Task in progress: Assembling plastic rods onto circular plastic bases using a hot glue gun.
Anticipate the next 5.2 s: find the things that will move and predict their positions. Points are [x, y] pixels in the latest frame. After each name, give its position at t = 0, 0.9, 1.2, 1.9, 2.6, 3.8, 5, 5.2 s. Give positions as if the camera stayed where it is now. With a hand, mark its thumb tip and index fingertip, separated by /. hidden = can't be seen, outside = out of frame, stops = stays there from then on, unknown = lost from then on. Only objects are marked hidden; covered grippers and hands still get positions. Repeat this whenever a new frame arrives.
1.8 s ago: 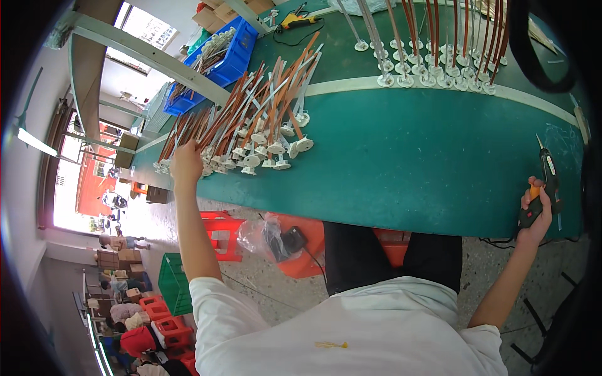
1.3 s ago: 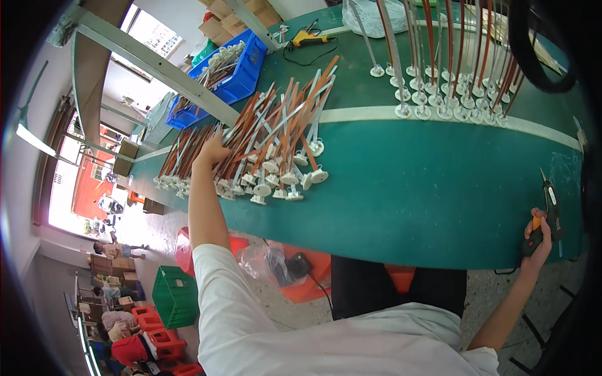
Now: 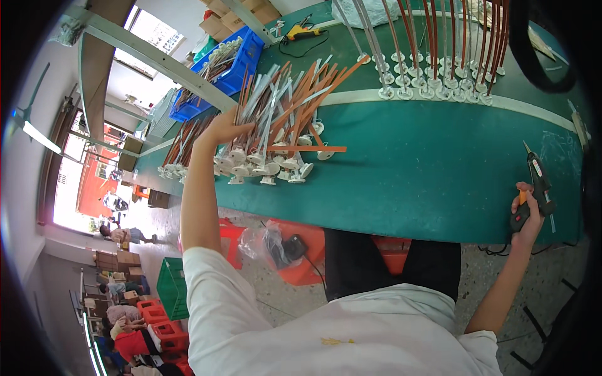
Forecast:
dark green hot glue gun: [536, 186] [535, 185] [535, 186] [518, 217] [514, 213] [387, 269] [378, 268] [379, 267]
brown and silver strip with round white base: hidden [258, 110] [236, 123] [200, 146] [204, 146] [285, 202] stops
left hand: [252, 128]/[245, 109] [261, 129]/[250, 121] [240, 132]/[234, 127] [207, 143]/[205, 141] [202, 147]/[205, 145] [350, 214]/[348, 205] [355, 215]/[353, 209] [355, 215]/[354, 209]
right hand: [530, 191]/[526, 183] [527, 190]/[524, 183] [528, 190]/[525, 183] [504, 230]/[503, 218] [501, 221]/[500, 212] [384, 283]/[389, 272] [381, 280]/[388, 271] [377, 277]/[386, 271]

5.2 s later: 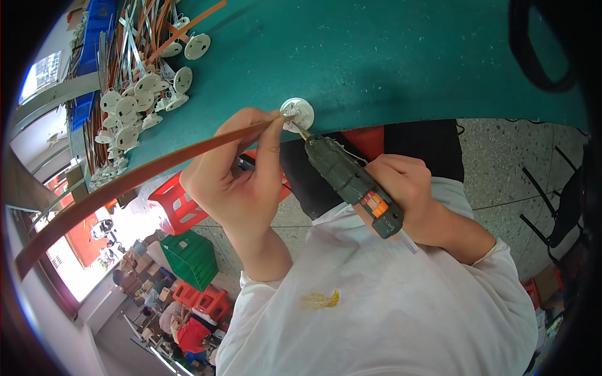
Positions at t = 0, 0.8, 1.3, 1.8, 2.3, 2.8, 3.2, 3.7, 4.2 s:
dark green hot glue gun: [351, 180] [351, 176] [353, 172] [371, 182] [361, 171] [358, 170] [358, 168] [357, 172] [356, 174]
brown and silver strip with round white base: [150, 169] [144, 181] [122, 178] [139, 204] [152, 156] [153, 155] [149, 153] [150, 152] [143, 163]
left hand: [274, 120]/[264, 113] [273, 121]/[264, 115] [276, 121]/[268, 107] [278, 112]/[266, 105] [289, 104]/[278, 100] [292, 101]/[279, 101] [285, 105]/[276, 101] [292, 102]/[279, 100] [293, 101]/[280, 104]
right hand: [353, 197]/[365, 184] [355, 197]/[365, 183] [365, 193]/[369, 179] [378, 200]/[381, 182] [372, 190]/[377, 174] [365, 192]/[375, 175] [364, 182]/[375, 170] [366, 189]/[373, 178] [367, 196]/[377, 177]

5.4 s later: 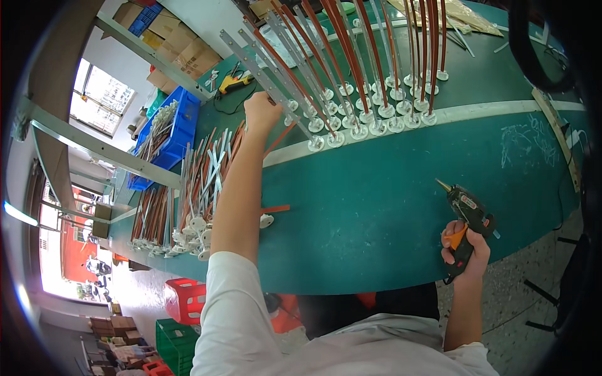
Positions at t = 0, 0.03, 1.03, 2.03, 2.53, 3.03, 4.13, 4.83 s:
dark green hot glue gun: [468, 218] [469, 219] [466, 206] [466, 204] [468, 205] [359, 322] [344, 319] [345, 316]
brown and silver strip with round white base: [268, 86] [269, 87] [285, 103] [285, 103] [285, 103] hidden hidden hidden
brown and silver strip with round white base: hidden hidden hidden [182, 213] [188, 273] [235, 310] [250, 296] [248, 298]
left hand: [281, 104]/[274, 101] [282, 104]/[275, 102] [198, 170]/[184, 179] [199, 234]/[196, 231] [196, 293]/[197, 282] [272, 292]/[269, 286] [301, 285]/[297, 282] [302, 286]/[298, 283]
right hand: [472, 228]/[458, 228] [472, 228]/[458, 228] [468, 219]/[459, 217] [469, 215]/[460, 213] [469, 219]/[458, 217] [357, 334]/[354, 319] [351, 331]/[349, 319] [349, 329]/[350, 321]

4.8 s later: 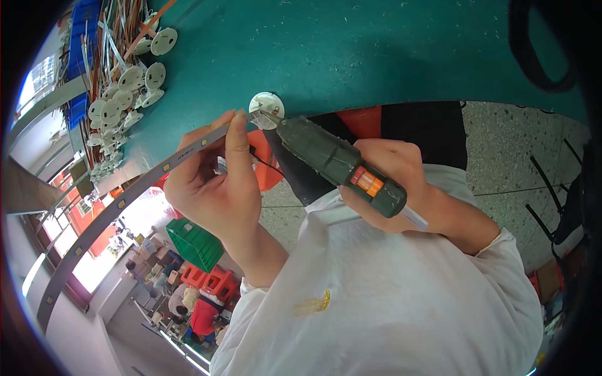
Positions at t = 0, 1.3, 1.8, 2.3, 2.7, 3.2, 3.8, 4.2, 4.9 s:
dark green hot glue gun: [337, 162] [362, 148] [345, 168] [345, 159] [341, 162] [341, 160] [355, 163] hidden [510, 4]
brown and silver strip with round white base: [146, 181] [124, 218] [111, 171] [121, 171] [122, 171] [123, 171] [85, 182] hidden hidden
left hand: [239, 118]/[231, 114] [232, 124]/[222, 108] [242, 98]/[229, 96] [246, 98]/[232, 98] unknown
right hand: [348, 186]/[348, 172] [362, 180]/[361, 165] [355, 190]/[361, 171] [358, 179]/[362, 166] [354, 180]/[358, 170] [353, 180]/[357, 169] [382, 189]/[385, 163] unknown

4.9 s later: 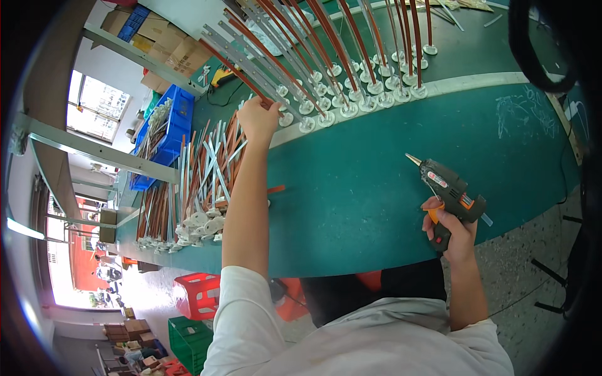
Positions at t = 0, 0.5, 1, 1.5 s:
brown and silver strip with round white base: hidden hidden [248, 117] [235, 118]
left hand: [279, 105]/[275, 105] [267, 128]/[256, 123] [247, 131]/[244, 130] [234, 128]/[232, 127]

